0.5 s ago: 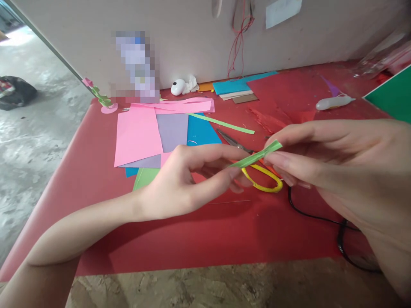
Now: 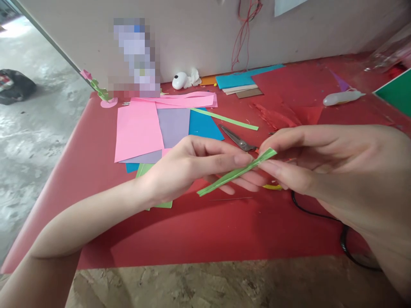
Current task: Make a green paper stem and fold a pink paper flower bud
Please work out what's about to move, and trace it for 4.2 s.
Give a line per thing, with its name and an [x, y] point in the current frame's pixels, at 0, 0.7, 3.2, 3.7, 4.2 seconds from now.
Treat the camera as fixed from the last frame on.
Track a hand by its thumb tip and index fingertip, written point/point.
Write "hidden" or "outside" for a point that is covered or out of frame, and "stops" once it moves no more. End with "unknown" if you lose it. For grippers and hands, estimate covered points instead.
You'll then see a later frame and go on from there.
folded green paper strip: [237, 172] [241, 181] [257, 172] [250, 172] [243, 173]
left hand: [251, 156]/[278, 164] [257, 172]/[276, 175] [239, 166]/[240, 193] [217, 166]/[214, 195] [233, 173]/[213, 180]

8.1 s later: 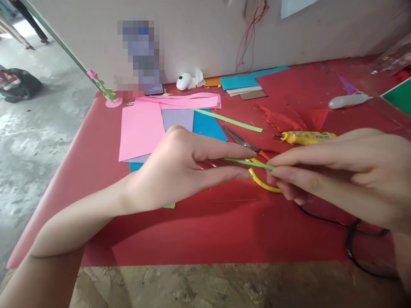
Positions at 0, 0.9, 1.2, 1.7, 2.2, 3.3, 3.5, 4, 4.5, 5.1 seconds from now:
folded green paper strip: [260, 165] [263, 162] [267, 168] [281, 145] [272, 144] [284, 133] [287, 132] [317, 120] [305, 121] [262, 161]
left hand: [247, 173]/[256, 158] [244, 161]/[261, 164] [243, 161]/[252, 167] [263, 173]/[260, 165] [240, 158]/[242, 162] [252, 175]/[261, 177] [253, 176]/[262, 177] [257, 174]/[256, 180] [215, 148]/[219, 150] [232, 147]/[248, 132]
right hand: [274, 166]/[274, 187] [270, 159]/[272, 171] [260, 165]/[253, 174] [254, 159]/[247, 166] [239, 161]/[246, 166] [273, 117]/[273, 139] [275, 118]/[275, 145] [307, 106]/[292, 142] [285, 112]/[271, 145] [250, 153]/[242, 185]

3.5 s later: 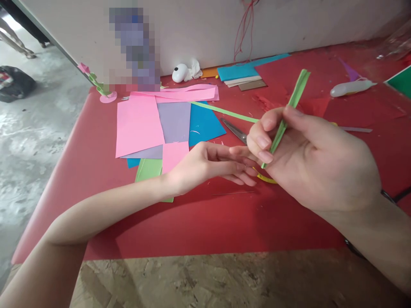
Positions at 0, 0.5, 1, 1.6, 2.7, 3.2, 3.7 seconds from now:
folded green paper strip: [285, 120] [317, 104] [304, 107] [259, 150] [244, 158] [247, 161] [245, 158]
left hand: [251, 167]/[259, 168] [254, 165]/[254, 171] [212, 141]/[217, 143] [229, 139]/[245, 123] [244, 145]/[242, 155] [246, 150]/[248, 152] [247, 153]/[255, 153]
right hand: [273, 106]/[272, 134] [306, 90]/[289, 128] [283, 98]/[269, 134] [247, 143]/[239, 177] [233, 155]/[225, 172] [238, 156]/[229, 165] [240, 156]/[230, 164]

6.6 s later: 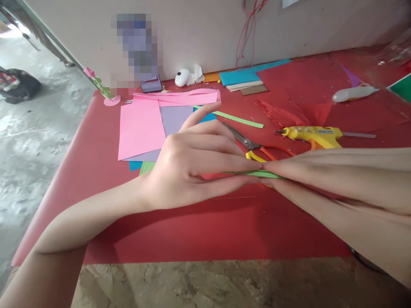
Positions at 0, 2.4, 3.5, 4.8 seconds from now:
left hand: [255, 176]/[260, 179] [263, 184]/[269, 175] [254, 174]/[264, 177] [255, 184]/[262, 187]
right hand: [278, 178]/[267, 176] [299, 204]/[282, 189] [284, 189]/[262, 162] [274, 176]/[277, 190]

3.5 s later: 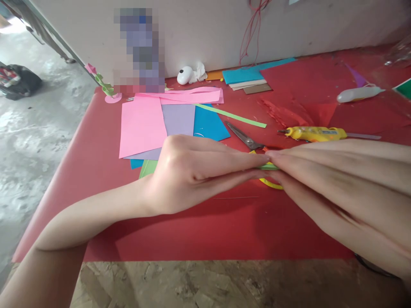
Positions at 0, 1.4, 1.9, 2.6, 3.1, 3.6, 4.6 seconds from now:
folded green paper strip: [268, 168] [264, 173] [264, 172] [268, 163] [277, 144] [281, 136] [277, 130]
left hand: [259, 174]/[270, 177] [260, 184]/[268, 188] [255, 177]/[264, 178] [261, 171]/[267, 166] [249, 170]/[250, 160] [248, 171]/[257, 174] [252, 166]/[237, 168]
right hand: [290, 190]/[268, 161] [280, 176]/[282, 190] [278, 173]/[292, 191] [276, 161]/[275, 173] [281, 146]/[275, 146] [286, 139]/[277, 138] [280, 134]/[270, 146]

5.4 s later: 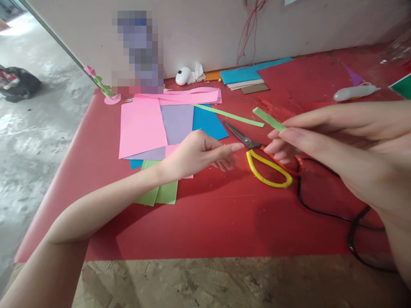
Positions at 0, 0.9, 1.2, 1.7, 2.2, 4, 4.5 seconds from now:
folded green paper strip: [277, 125] [264, 140] [255, 151] [258, 156] [274, 165] [251, 176] [248, 181]
left hand: [244, 154]/[235, 169] [247, 161]/[231, 164] [247, 157]/[250, 154] [247, 161]/[254, 166] [248, 164]/[249, 169] [263, 169]/[227, 196] [261, 173]/[242, 207]
right hand: [280, 130]/[268, 135] [268, 138]/[264, 148] [267, 144]/[257, 152] [272, 147]/[274, 168] [259, 159]/[256, 164] [313, 183]/[265, 172] unknown

